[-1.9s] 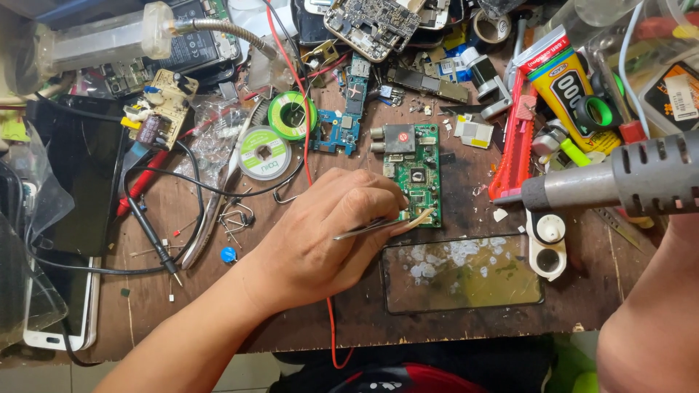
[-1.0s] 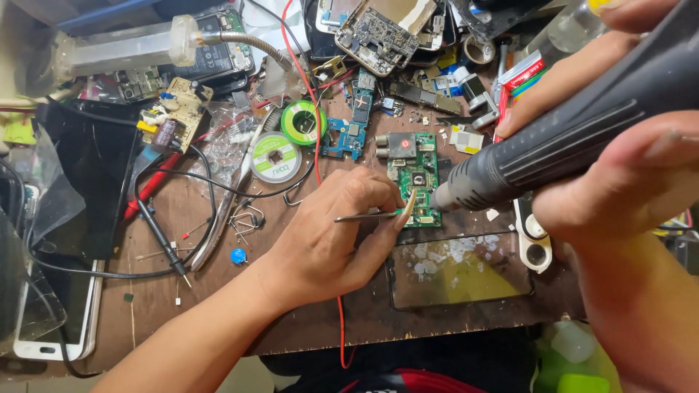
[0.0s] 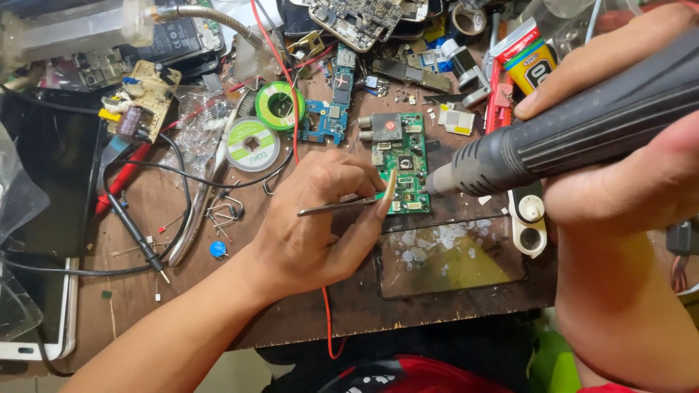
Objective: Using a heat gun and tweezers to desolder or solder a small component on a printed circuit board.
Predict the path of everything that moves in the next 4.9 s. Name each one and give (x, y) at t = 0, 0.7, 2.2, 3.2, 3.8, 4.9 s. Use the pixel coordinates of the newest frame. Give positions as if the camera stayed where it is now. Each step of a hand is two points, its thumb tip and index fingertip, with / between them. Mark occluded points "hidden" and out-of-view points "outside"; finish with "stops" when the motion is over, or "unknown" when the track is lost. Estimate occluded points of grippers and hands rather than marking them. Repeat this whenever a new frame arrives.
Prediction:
black and gray heat gun: (573, 136) (563, 143) (558, 145) (562, 162) (557, 162) (567, 119)
metal tweezers: (341, 205) (337, 201) (342, 203) (339, 221) (346, 219) (343, 206)
right hand: (688, 115)/(555, 102) (634, 119)/(554, 108) (644, 111)/(551, 114) (558, 208)/(563, 118) (549, 192)/(545, 124) (680, 105)/(554, 109)

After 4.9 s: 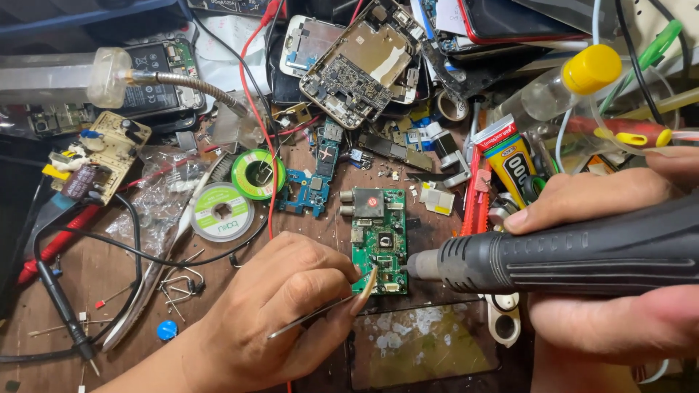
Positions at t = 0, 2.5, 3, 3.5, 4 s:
black and gray heat gun: (557, 259) hidden (514, 269) stops
metal tweezers: (317, 313) (312, 338) (321, 336) stops
left hand: (359, 299)/(347, 289) (355, 302)/(358, 296) (360, 305)/(362, 299) stops

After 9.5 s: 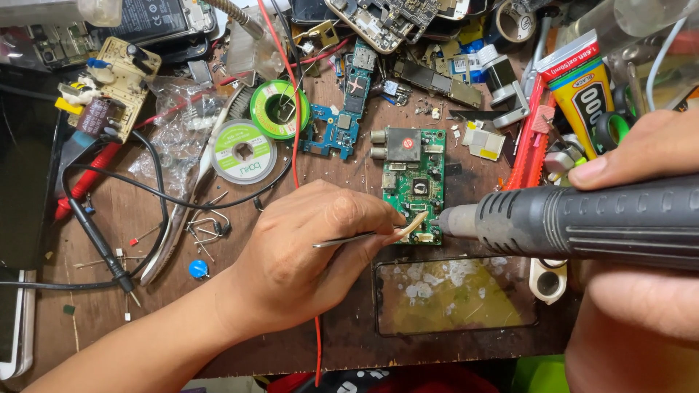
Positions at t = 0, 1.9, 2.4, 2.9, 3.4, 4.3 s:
metal tweezers: (352, 238) (332, 238) (338, 267) (336, 283) (347, 292) (353, 289)
left hand: (383, 232)/(393, 225) (381, 228)/(381, 222) (386, 247)/(382, 241) (389, 254)/(386, 245) (395, 259)/(395, 248) (396, 255)/(397, 246)

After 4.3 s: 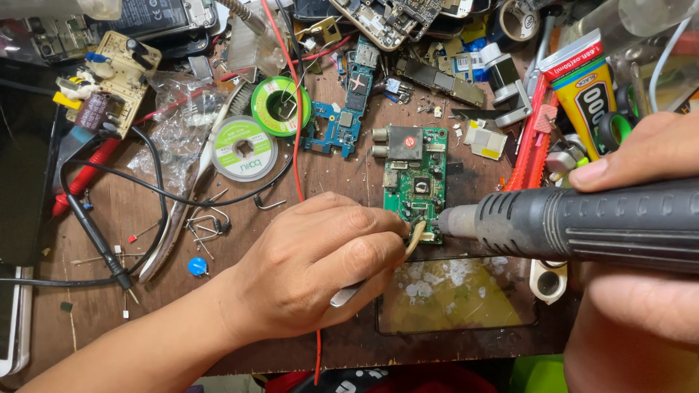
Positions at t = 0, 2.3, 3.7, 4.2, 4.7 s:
black and gray heat gun: (577, 224) hidden (594, 228) (657, 233) (624, 227)
metal tweezers: (354, 289) (348, 276) (336, 248) (334, 243) (342, 250)
left hand: (398, 255)/(399, 247) (395, 246)/(395, 246) (381, 241)/(370, 231) (387, 237)/(373, 229) (387, 244)/(377, 235)

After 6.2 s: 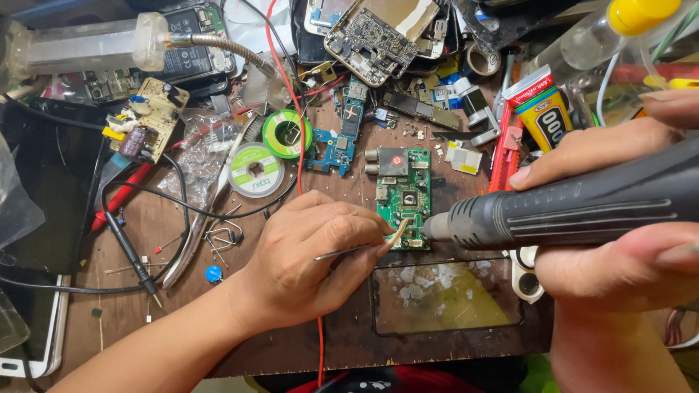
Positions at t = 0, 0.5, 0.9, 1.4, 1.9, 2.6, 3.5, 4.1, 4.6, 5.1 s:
black and gray heat gun: (564, 215) (567, 211) (569, 212) (571, 209) (564, 210) (554, 211) stops
right hand: (691, 248)/(535, 199) (690, 238)/(540, 208) (669, 230)/(561, 207) (668, 226)/(569, 206) (678, 232)/(536, 212) (679, 225)/(532, 194) (678, 237)/(536, 195) (675, 224)/(539, 191) (683, 234)/(542, 197) (681, 231)/(542, 196)

